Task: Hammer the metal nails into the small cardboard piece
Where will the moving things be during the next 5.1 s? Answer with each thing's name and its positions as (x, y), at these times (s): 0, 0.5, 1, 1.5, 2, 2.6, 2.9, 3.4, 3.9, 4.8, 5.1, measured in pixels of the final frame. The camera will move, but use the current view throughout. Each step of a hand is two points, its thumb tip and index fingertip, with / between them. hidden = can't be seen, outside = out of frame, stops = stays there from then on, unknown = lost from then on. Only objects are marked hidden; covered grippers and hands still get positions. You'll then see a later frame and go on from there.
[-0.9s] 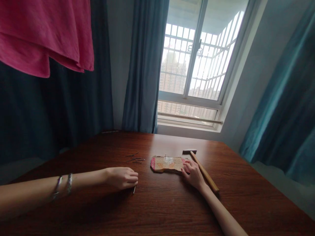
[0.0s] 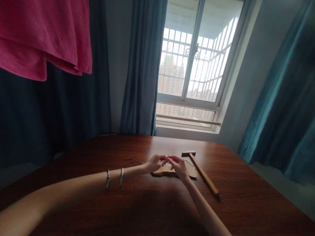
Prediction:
wooden-handled hammer: (200, 170) (200, 170) (200, 170) (200, 170) (200, 170) (200, 170) (199, 168) (192, 161) (181, 164) (180, 167) (180, 167)
left hand: (168, 161)/(168, 164) (165, 147)/(166, 150) (161, 156)/(165, 152) (163, 159)/(166, 156) (167, 159)/(166, 158) (166, 159)/(166, 159) stops
right hand: (169, 159)/(167, 158) (168, 154)/(167, 155) (166, 158)/(165, 158) (166, 160)/(165, 159) (167, 161)/(165, 161) (194, 158)/(194, 157) (200, 170)/(200, 170) (192, 160)/(190, 162) (185, 166)/(179, 166) (184, 170)/(180, 170) (184, 169)/(180, 170)

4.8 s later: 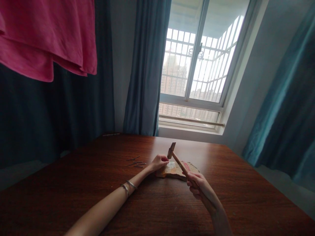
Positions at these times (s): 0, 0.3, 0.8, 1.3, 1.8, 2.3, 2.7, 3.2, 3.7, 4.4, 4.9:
wooden-handled hammer: (185, 171) (185, 171) (185, 171) (184, 170) (185, 171) (197, 170) (205, 174) (207, 176) (208, 176) stops
left hand: (169, 162)/(169, 162) (169, 162)/(169, 162) (169, 162)/(169, 163) (169, 162)/(169, 163) (169, 162)/(169, 163) (169, 163)/(169, 162) (170, 163)/(169, 163) (170, 166)/(169, 163) (169, 167)/(169, 160) (154, 151)/(156, 150) (131, 160)/(130, 157)
right hand: (188, 173)/(183, 173) (188, 172)/(183, 173) (188, 172)/(183, 173) (187, 172)/(182, 173) (188, 172)/(183, 172) (196, 174)/(194, 172) (207, 179)/(205, 174) (208, 180)/(206, 176) (209, 181)/(209, 179) (190, 156)/(189, 152) (186, 159)/(185, 159)

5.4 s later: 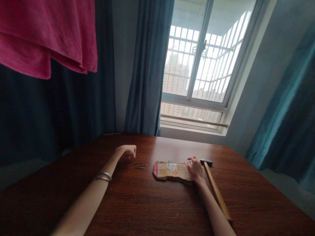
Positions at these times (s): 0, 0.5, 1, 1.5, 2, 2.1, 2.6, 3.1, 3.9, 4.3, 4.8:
wooden-handled hammer: (213, 184) (213, 184) (213, 184) (213, 184) (213, 184) (213, 184) (213, 184) (213, 184) (207, 175) (191, 178) (187, 179)
thin metal nail: (134, 158) (171, 154) (175, 157) (173, 163) stops
left hand: (135, 159)/(134, 158) (170, 156)/(171, 156) (174, 158)/(175, 158) (167, 160)/(171, 153) (171, 163)/(173, 156) (173, 163)/(174, 158) (174, 163)/(173, 162) (173, 163)/(173, 163) stops
right hand: (190, 161)/(188, 160) (176, 158)/(173, 156) (177, 157)/(176, 156) (174, 161)/(173, 161) (173, 162)/(172, 162) (173, 163)/(172, 163) (174, 165)/(172, 164) (218, 191)/(224, 189) (215, 192)/(215, 204) (198, 194)/(197, 200) (194, 195)/(193, 201)

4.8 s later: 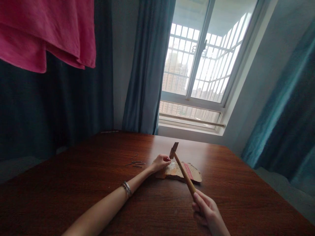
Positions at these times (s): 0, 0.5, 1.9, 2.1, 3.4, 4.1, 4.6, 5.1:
wooden-handled hammer: (187, 178) (187, 178) (198, 176) (211, 182) (211, 184) (213, 186) stops
thin metal nail: hidden hidden hidden hidden hidden hidden (134, 157) (167, 149)
left hand: (171, 162)/(170, 163) (170, 163)/(170, 164) (170, 163)/(170, 163) (170, 163)/(169, 163) (172, 166)/(172, 155) (135, 156)/(133, 155) (136, 159)/(133, 157) (166, 151)/(166, 152)
right hand: (193, 193)/(192, 199) (194, 193)/(191, 199) (205, 195)/(204, 188) (214, 196)/(217, 192) (218, 200)/(219, 198) (200, 171)/(199, 166) (179, 158)/(177, 158) (176, 156)/(173, 154)

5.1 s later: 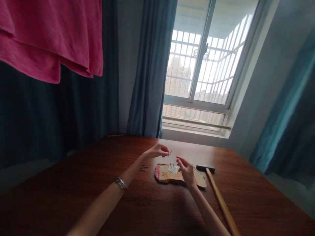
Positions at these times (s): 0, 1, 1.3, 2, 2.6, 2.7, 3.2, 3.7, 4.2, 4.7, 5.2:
wooden-handled hammer: (217, 191) (217, 191) (217, 191) (217, 191) (217, 191) (217, 191) (217, 192) (192, 184) stops
thin metal nail: (170, 152) (176, 166) stops
left hand: (169, 155)/(169, 155) (172, 164)/(176, 156) (172, 166)/(176, 158) (177, 165)/(177, 164) (176, 165)/(176, 165) stops
right hand: (179, 160)/(176, 157) (178, 163)/(176, 163) (177, 163)/(175, 164) (177, 167)/(175, 167) unknown

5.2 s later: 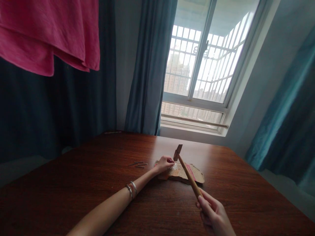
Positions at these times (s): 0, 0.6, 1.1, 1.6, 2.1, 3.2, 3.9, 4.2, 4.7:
wooden-handled hammer: (191, 180) (191, 180) (198, 179) (219, 189) (217, 190) (218, 193) stops
thin metal nail: hidden hidden hidden hidden hidden (133, 163) (151, 156) (170, 168) (176, 163)
left hand: (175, 164)/(174, 164) (175, 164)/(174, 164) (174, 164)/(174, 164) (174, 164)/(174, 164) (175, 164)/(175, 162) (129, 164)/(131, 164) (149, 161)/(148, 161) (169, 168)/(168, 168) (175, 164)/(175, 164)
right hand: (200, 196)/(195, 186) (199, 196)/(194, 188) (208, 199)/(205, 190) (226, 206)/(226, 203) (226, 209)/(226, 203) (221, 206)/(219, 200) (200, 191)/(195, 187) (179, 170)/(176, 168) (178, 162)/(176, 162)

